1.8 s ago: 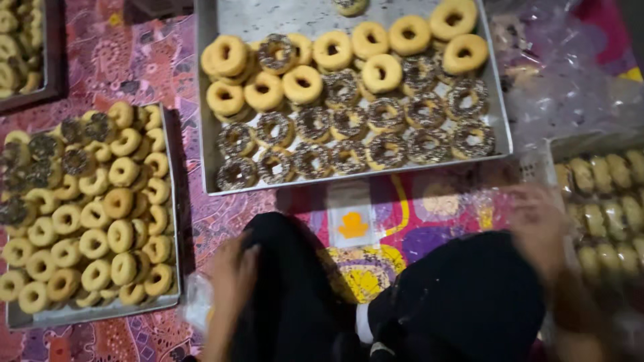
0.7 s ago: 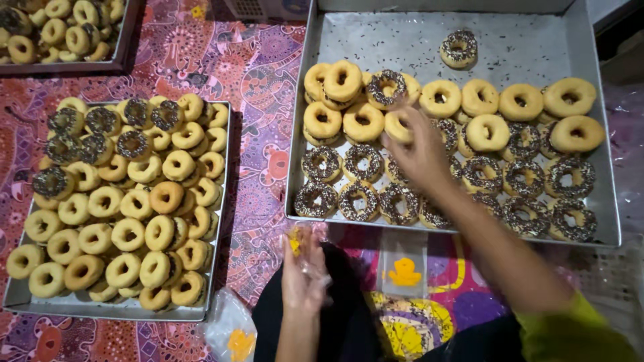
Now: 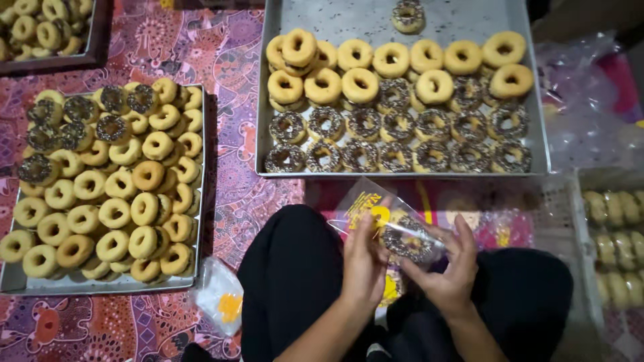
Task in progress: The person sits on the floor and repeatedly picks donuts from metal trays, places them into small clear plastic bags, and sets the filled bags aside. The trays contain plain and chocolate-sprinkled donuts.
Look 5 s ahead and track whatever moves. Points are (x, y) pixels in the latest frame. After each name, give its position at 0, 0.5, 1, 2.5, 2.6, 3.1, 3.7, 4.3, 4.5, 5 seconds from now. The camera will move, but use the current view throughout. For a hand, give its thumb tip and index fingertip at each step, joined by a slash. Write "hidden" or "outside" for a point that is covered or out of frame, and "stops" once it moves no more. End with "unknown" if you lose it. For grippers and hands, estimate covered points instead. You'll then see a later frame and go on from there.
chocolate-sprinkled donut: (408, 239) (382, 219) (420, 292) (418, 202) (436, 213) (436, 202) stops
donut with plain golden underside: (511, 81) (511, 81) (511, 81) (511, 81) (511, 81) (511, 81) (514, 76) (444, 230) (403, 269) (415, 272)
clear plastic bag with yellow logo: (382, 219) (398, 238) (430, 311) (417, 202) (435, 212) (436, 202) stops
clear plastic bag with yellow logo: (375, 218) (375, 218) (375, 218) (375, 218) (375, 218) (375, 225) (343, 210) (376, 225) (384, 231) (391, 232)
left hand: (359, 210)/(374, 199) (401, 241)/(397, 225) (418, 291)/(425, 293) (360, 246)/(353, 219) (376, 226)/(362, 204) (363, 223)/(353, 205) (330, 194)/(344, 193) (356, 200)/(375, 197) (371, 210)/(384, 202) (397, 248)/(363, 193)
right hand: (400, 266)/(459, 222) (443, 278)/(455, 259) (437, 302)/(436, 289) (430, 199)/(434, 194) (433, 189)/(443, 179) (364, 199)/(368, 199) (509, 117)/(505, 89) (475, 228)/(449, 219) (428, 262)/(410, 249) (436, 264)/(424, 251)

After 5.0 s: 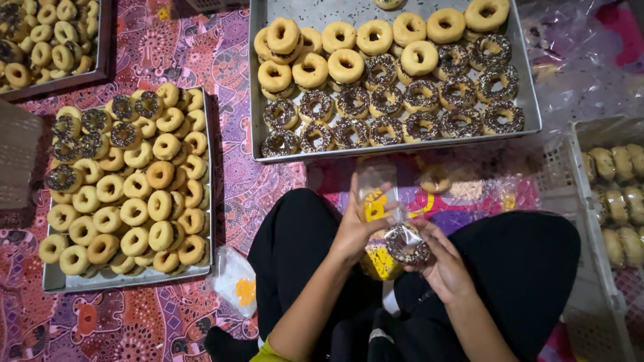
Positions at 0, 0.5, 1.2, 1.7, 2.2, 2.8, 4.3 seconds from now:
donut with plain golden underside: (408, 243) (408, 240) (397, 236) (411, 291) (403, 303) (384, 281) (442, 174)
clear plastic bag with yellow logo: (378, 205) (380, 205) (391, 233) (409, 289) (403, 300) (384, 281) (442, 174)
left hand: (386, 221)/(351, 172) (390, 223)/(357, 173) (397, 230)/(388, 207) (397, 264)/(406, 264) (398, 276)/(403, 268) (372, 260)/(387, 247) (372, 210)/(362, 189)
right hand: (429, 234)/(417, 223) (427, 227)/(411, 216) (417, 241)/(413, 229) (413, 269)/(408, 253) (417, 281)/(410, 266) (378, 290)/(374, 275) (367, 189)/(368, 184)

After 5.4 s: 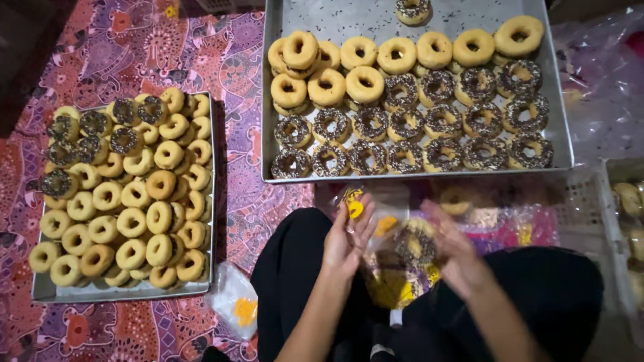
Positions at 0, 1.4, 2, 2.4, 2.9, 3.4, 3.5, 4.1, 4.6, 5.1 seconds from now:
pale donut with sprinkled top: (417, 244) hidden (364, 289) (349, 266) (451, 200) outside outside hidden hidden hidden
clear plastic bag with yellow logo: (355, 211) (419, 342) (360, 278) (346, 264) (444, 199) outside outside hidden hidden hidden
clear plastic bag with yellow logo: (387, 219) (387, 219) (387, 219) (387, 219) (387, 219) (387, 219) (387, 219) (387, 219) (384, 230) (357, 217)
left hand: (343, 206)/(363, 199) (420, 338)/(429, 334) (337, 279)/(343, 276) (335, 281)/(333, 270) (433, 204)/(429, 197) (367, 243)/(370, 225) (351, 239)/(355, 221) (346, 242)/(350, 224) (375, 238)/(367, 193) (335, 204)/(348, 201)
right hand: (433, 231)/(425, 196) (475, 291)/(476, 251) (385, 261)/(376, 258) (368, 263)/(367, 257) (452, 196)/(450, 191) outside outside outside (371, 210)/(370, 201) (353, 251)/(350, 219)

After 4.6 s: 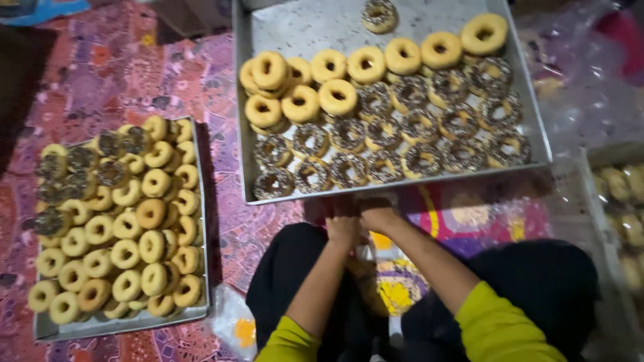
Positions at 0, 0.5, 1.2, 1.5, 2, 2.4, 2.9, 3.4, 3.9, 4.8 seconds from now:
golden donut with sprinkled top: (338, 97) (338, 97) (389, 263) (386, 263) (382, 241) (403, 290) (413, 335) (389, 344) (305, 301) (427, 204)
clear plastic bag with yellow logo: (377, 235) (347, 225) (338, 230) (371, 240) (381, 243) (401, 285) (411, 331) (388, 334) (305, 301) (427, 204)
clear plastic bag with yellow logo: hidden hidden hidden hidden hidden (366, 259) (366, 259) (366, 259) (366, 259) (370, 230)
left hand: (368, 244)/(357, 200) (322, 214)/(336, 210) (307, 216)/(333, 208) (369, 246)/(363, 219) (382, 249)/(385, 241) (385, 270)/(397, 265) (406, 319)/(418, 317) (359, 310)/(379, 294) (293, 318)/(291, 312) (369, 235)/(358, 214)
right hand: (361, 217)/(360, 207) (339, 261)/(334, 229) (407, 241)/(386, 235) (412, 264)/(400, 249) (401, 276)/(422, 230) (417, 280)/(408, 263) (424, 304)/(427, 288) (385, 326)/(385, 317) (322, 292)/(326, 295) (361, 215)/(363, 208)

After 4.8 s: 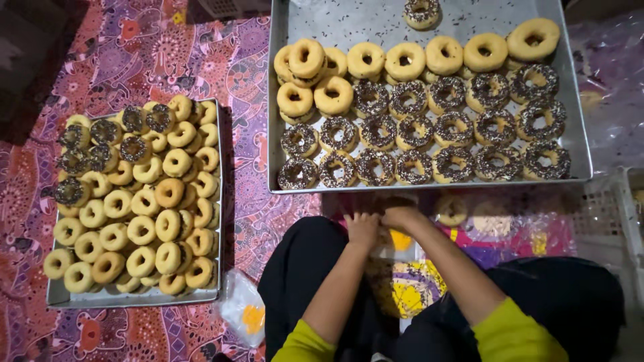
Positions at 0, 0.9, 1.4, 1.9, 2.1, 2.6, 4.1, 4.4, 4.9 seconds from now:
chocolate-sprinkled donut: (378, 132) (377, 131) (415, 274) (418, 252) (437, 292) (458, 352) (371, 255) (462, 210) (459, 211)
clear plastic bag with yellow logo: (396, 234) (322, 231) (394, 273) (429, 271) (451, 320) outside (372, 256) (463, 211) (459, 211)
left hand: (387, 236)/(376, 214) (306, 224)/(325, 214) (384, 246)/(385, 227) (413, 251)/(403, 232) (430, 274)/(413, 246) (438, 327)/(442, 321) (344, 282)/(335, 260) (390, 233)/(384, 211) (380, 218)/(373, 208)
right hand: (382, 216)/(384, 209) (365, 159)/(386, 101) (414, 294)/(454, 235) (458, 285)/(480, 257) (459, 269)/(454, 262) (487, 304)/(486, 298) (384, 251)/(388, 236) (440, 211)/(458, 205) (389, 223)/(396, 215)

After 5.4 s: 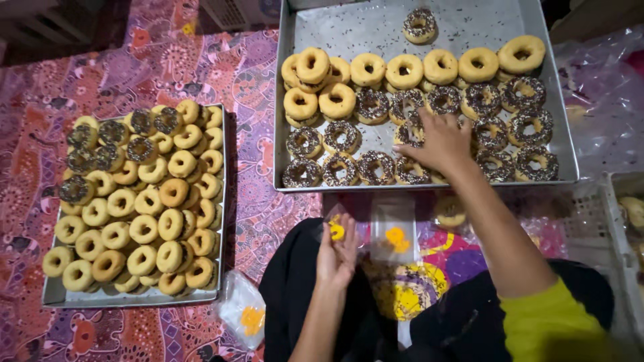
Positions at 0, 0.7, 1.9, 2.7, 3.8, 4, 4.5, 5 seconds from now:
chocolate-sprinkled donut: (412, 134) (416, 252) (446, 320) (369, 263) (479, 237) outside hidden hidden
clear plastic bag with yellow logo: (339, 230) (386, 239) (456, 325) (374, 266) (504, 236) outside hidden hidden
left hand: (321, 223)/(339, 215) (381, 232)/(386, 214) (432, 292)/(435, 292) (351, 270)/(351, 267) (442, 252)/(445, 236) (411, 264)/(415, 249) (377, 257)/(379, 240) (396, 239)/(383, 211)
right hand: (393, 152)/(419, 111) (416, 273)/(448, 210) (463, 282)/(463, 273) (394, 259)/(388, 258) (498, 250)/(507, 223) outside outside (471, 232)/(471, 214)

